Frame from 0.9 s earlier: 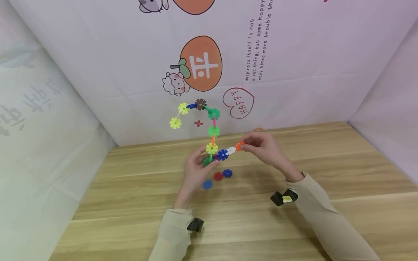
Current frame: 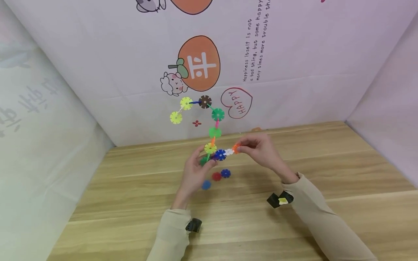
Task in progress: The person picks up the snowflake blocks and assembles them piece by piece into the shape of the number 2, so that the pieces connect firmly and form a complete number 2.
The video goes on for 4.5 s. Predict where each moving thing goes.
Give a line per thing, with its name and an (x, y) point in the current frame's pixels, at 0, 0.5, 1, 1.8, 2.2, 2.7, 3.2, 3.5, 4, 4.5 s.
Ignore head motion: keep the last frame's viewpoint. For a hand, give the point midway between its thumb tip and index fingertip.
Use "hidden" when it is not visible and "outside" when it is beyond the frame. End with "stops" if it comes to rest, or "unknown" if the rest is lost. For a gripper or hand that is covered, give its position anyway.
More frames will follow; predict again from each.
multicolored snowflake block chain: (216, 133) (217, 134) (220, 134) (215, 135) (218, 137) (216, 139) (220, 141) (217, 139) (218, 137) (211, 133)
left hand: (218, 153) (220, 155) (222, 155) (221, 156) (221, 156) (222, 156) (225, 158) (223, 157) (224, 157) (218, 153)
right hand: (240, 147) (241, 147) (241, 147) (238, 148) (237, 150) (234, 152) (235, 155) (234, 153) (237, 147) (236, 145)

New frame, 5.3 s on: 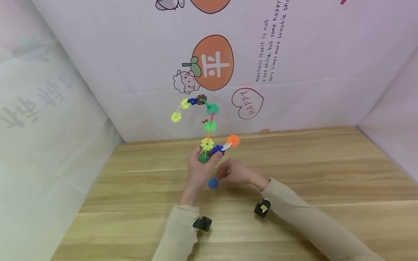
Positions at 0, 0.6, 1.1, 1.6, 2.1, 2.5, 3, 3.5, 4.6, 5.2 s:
multicolored snowflake block chain: (210, 126) (211, 126) (214, 127) (216, 129) (215, 129) (217, 131) (217, 132) (220, 133) (223, 137) (228, 139)
orange snowflake block: (233, 141) (233, 141) (236, 144) (237, 146) (237, 146) (238, 147) (238, 149) (238, 150) (238, 153) (242, 154)
light blue snowflake block: (213, 183) (211, 181) (215, 181) (237, 158) (251, 142) (250, 143) (248, 146) (248, 146) stops
left hand: (221, 146) (220, 147) (223, 149) (225, 148) (225, 150) (225, 151) (225, 152) (228, 153) (230, 156) (234, 157)
right hand: (221, 180) (216, 181) (220, 179) (243, 157) (257, 140) (256, 143) (256, 145) (253, 146) (251, 148) (255, 147)

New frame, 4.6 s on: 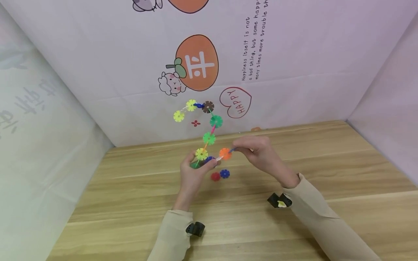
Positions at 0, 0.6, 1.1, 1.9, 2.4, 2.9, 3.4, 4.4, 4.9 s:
multicolored snowflake block chain: (209, 138) (215, 140) (209, 139) (208, 136) (207, 136) (206, 134) (202, 133) (195, 129) (195, 130)
orange snowflake block: (225, 154) (229, 154) (225, 153) (224, 151) (225, 153) (224, 150) (220, 148) (215, 145) (216, 145)
light blue snowflake block: (233, 149) (236, 149) (232, 147) (233, 147) (233, 149) (233, 146) (229, 144) (224, 140) (225, 140)
left hand: (217, 157) (221, 158) (217, 156) (215, 155) (216, 155) (215, 153) (211, 152) (205, 149) (205, 148)
right hand: (238, 148) (241, 148) (237, 147) (237, 145) (238, 148) (235, 145) (242, 137) (214, 169) (216, 176)

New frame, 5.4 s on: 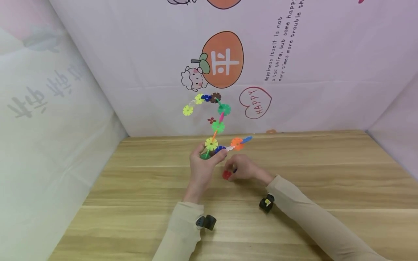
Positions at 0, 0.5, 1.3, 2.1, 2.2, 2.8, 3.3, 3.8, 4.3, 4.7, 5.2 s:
multicolored snowflake block chain: (218, 127) (218, 127) (220, 129) (224, 132) (224, 132) (227, 133) (224, 132) (218, 129) stops
orange snowflake block: (237, 144) (237, 144) (238, 146) (241, 149) (241, 150) (242, 152) (241, 151) (236, 147) stops
light blue snowflake block: (247, 139) (247, 139) (248, 142) (250, 146) (251, 147) (251, 150) (250, 148) (245, 144) stops
red snowflake block: (227, 175) (227, 174) (249, 158) (262, 143) (261, 144) (258, 147) (256, 145) (253, 140) stops
left hand: (226, 146) (226, 146) (229, 149) (231, 152) (231, 152) (232, 153) (232, 153) (227, 149) stops
right hand: (230, 175) (231, 173) (256, 157) (270, 142) (270, 143) (265, 145) (265, 143) (262, 146) (247, 161) (242, 166) (242, 174)

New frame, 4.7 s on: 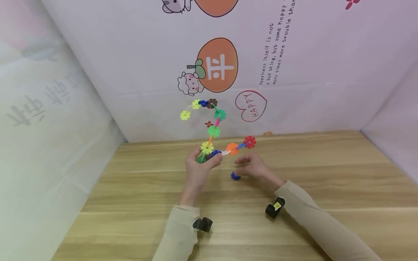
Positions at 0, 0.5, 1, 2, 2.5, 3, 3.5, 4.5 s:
dark blue snowflake block: (236, 175) (235, 175) (238, 173) (259, 141) stops
right hand: (239, 168) (239, 175) (243, 170) (265, 141) (263, 144) (262, 142) (263, 141) (255, 147)

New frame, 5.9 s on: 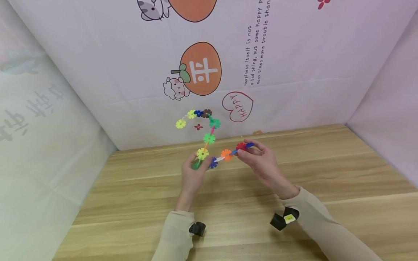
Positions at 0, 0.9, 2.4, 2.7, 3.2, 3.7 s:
multicolored snowflake block chain: (210, 138) (212, 143) (213, 145) (215, 147) (226, 157) (239, 170)
orange snowflake block: (227, 155) (229, 155) (233, 158) (236, 160) (242, 169) (252, 184)
light blue snowflake block: (234, 152) (236, 151) (238, 154) (242, 156) (248, 165) (259, 180)
red snowflake block: (242, 147) (243, 146) (246, 149) (248, 151) (254, 160) (266, 175)
dark blue snowflake block: (250, 145) (250, 143) (253, 145) (256, 147) (263, 155) (274, 170)
left hand: (214, 156) (212, 151) (216, 159) (219, 162) (226, 173) (236, 184)
right hand: (246, 146) (247, 145) (249, 146) (252, 148) (258, 157) (270, 172)

